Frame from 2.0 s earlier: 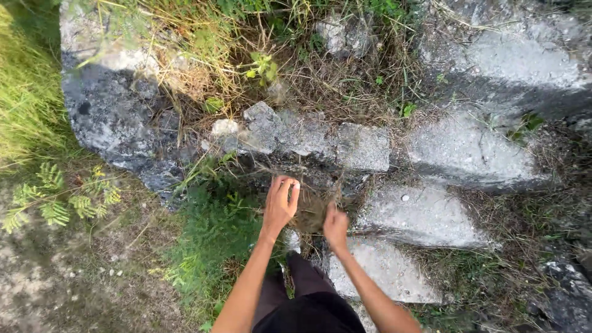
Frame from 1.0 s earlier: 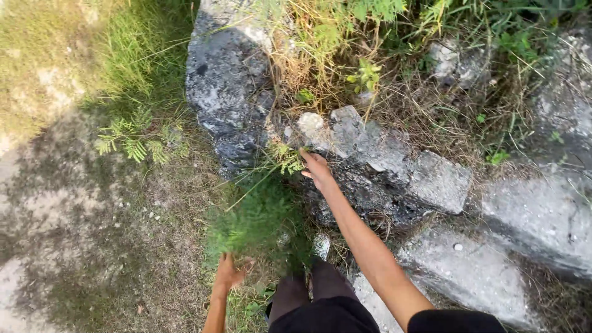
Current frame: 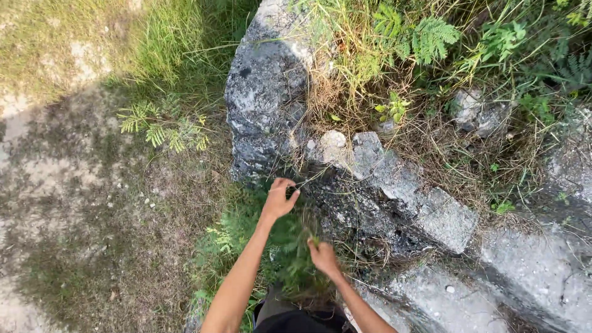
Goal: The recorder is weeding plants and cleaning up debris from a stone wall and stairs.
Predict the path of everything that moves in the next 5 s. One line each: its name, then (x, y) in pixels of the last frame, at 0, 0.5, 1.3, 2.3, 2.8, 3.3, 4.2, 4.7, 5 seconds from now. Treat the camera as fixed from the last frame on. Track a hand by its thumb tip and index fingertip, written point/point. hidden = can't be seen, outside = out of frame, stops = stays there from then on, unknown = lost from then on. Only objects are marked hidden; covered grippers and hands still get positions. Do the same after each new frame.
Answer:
bunch of long green and yellow grass stalks: (326, 97) (326, 97) (330, 122) (350, 168) (348, 254) (359, 201) (371, 170) (368, 164) (383, 170)
left hand: (297, 191)/(293, 184) (320, 150)/(291, 140) (329, 176)/(327, 182) (303, 209)/(299, 199) (404, 140)/(420, 133) (351, 161)/(342, 165) (350, 206)/(346, 211) (363, 146)/(371, 158) (381, 177)/(379, 185)
right hand: (309, 241)/(310, 250) (329, 219)/(341, 207) (338, 224)/(346, 213) (338, 234)/(339, 245) (350, 226)/(348, 228) (384, 188)/(374, 190) (372, 177)/(364, 187) (361, 174)/(354, 179) (369, 210)/(363, 211)

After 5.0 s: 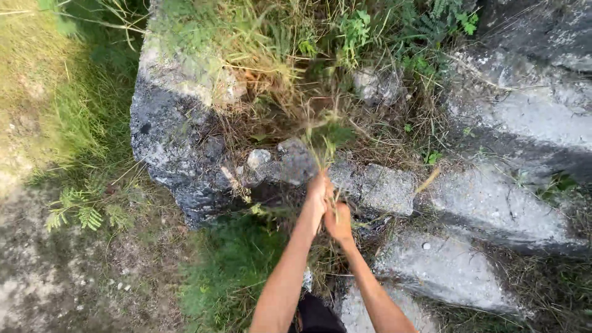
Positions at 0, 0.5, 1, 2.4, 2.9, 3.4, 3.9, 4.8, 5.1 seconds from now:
bunch of long green and yellow grass stalks: (324, 166) (312, 181) (341, 216) (311, 196) (325, 227) stops
tuft of dry straw with green blades: hidden hidden hidden hidden (388, 120) (383, 126) (379, 133) (398, 138) (387, 144)
left hand: (322, 173)/(324, 181) (310, 184)/(316, 199) (344, 265)/(345, 268) (308, 195)/(301, 201) (336, 144)/(329, 131) (339, 141)/(326, 132) stops
right hand: (327, 207)/(323, 210) (325, 171)/(313, 177) (363, 231)/(355, 243) (327, 191)/(330, 199) (367, 158)/(368, 155) (369, 130)/(374, 135) (375, 136)/(372, 136) (390, 143)/(398, 140) (370, 149)/(389, 147)

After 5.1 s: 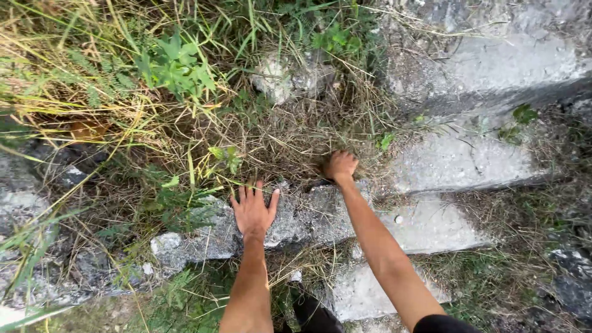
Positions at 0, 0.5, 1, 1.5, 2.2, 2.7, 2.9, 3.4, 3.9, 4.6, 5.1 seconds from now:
tuft of dry straw with green blades: (337, 157) (342, 150) (328, 198) (369, 120) (354, 110) (348, 181) (347, 161) (366, 212) (449, 285) hidden hidden
left hand: (276, 191)/(258, 179) (278, 191)/(260, 180) (278, 190)/(260, 179) (278, 192)/(261, 180) (281, 192)/(262, 180) (281, 194)/(262, 180) (282, 192)/(262, 179) (283, 194)/(265, 181) (280, 192)/(261, 180) (280, 195)/(261, 183) (334, 210)/(324, 194)
right hand: (319, 162)/(341, 149) (339, 154)/(342, 157) (319, 222)/(326, 236) (361, 124)/(368, 127) (359, 108)/(352, 113) (337, 194)/(332, 191) (328, 182)/(327, 177) (368, 217)/(362, 226) (437, 277)/(433, 275) (420, 182)/(444, 175) (425, 219)/(427, 215)

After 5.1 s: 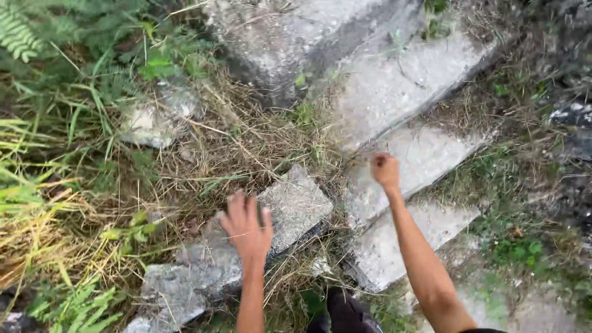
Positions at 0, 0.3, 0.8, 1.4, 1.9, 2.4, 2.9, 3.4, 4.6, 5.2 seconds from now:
wisp of dry grass: hidden hidden hidden hidden (313, 127) (313, 130) (355, 173) hidden hidden hidden
left hand: (259, 210)/(246, 199) (283, 197)/(266, 186) (285, 196)/(265, 186) (286, 197)/(266, 186) (287, 196)/(267, 186) (288, 196)/(268, 185) (288, 196)/(269, 186) (288, 196)/(268, 185) (291, 195)/(272, 184) (292, 192)/(271, 182)
right hand: (374, 162)/(374, 157) (358, 129)/(365, 126) (319, 110)/(311, 114) (341, 136)/(346, 134) (305, 117)/(312, 111) (318, 120)/(314, 123) (382, 166)/(385, 173) (301, 121)/(307, 112) (333, 156)/(331, 159) (308, 119)/(312, 107)

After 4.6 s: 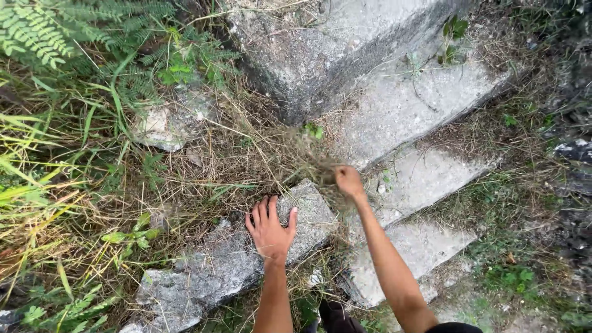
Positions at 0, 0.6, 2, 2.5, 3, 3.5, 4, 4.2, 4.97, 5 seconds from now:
small green leafy weed: (314, 130) (312, 124) hidden (393, 180) stops
handful of dry grass stems: hidden hidden (296, 144) (288, 151) (294, 151) (250, 119) (256, 152) (329, 133) (303, 147) (303, 147)
right hand: (336, 167)/(334, 170) (312, 129)/(316, 117) (351, 161)/(364, 145) (281, 149)/(286, 154) (292, 151)/(294, 157) (250, 115)/(248, 117) (274, 152)/(275, 159) (328, 133)/(329, 140) (301, 156)/(306, 143) (301, 156)/(306, 143)

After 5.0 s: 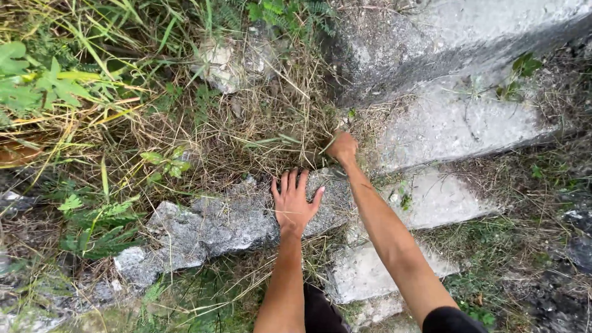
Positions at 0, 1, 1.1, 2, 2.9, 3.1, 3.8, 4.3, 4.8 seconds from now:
handful of dry grass stems: (336, 141) (388, 140) (480, 164) hidden hidden hidden hidden hidden hidden
small bunch of dry plant debris: hidden hidden hidden hidden (353, 160) (351, 162) (400, 227) hidden hidden
left hand: (321, 189)/(304, 171) (321, 186)/(304, 169) (321, 186)/(303, 168) (284, 212)/(269, 187) (324, 205)/(306, 179) stops
right hand: (331, 149)/(338, 138) (387, 144)/(382, 149) (456, 166)/(448, 169) (450, 240)/(471, 236) (354, 172)/(348, 158) (352, 160)/(348, 166) (412, 228)/(405, 228) (347, 185)/(350, 185) (352, 184)/(350, 188)

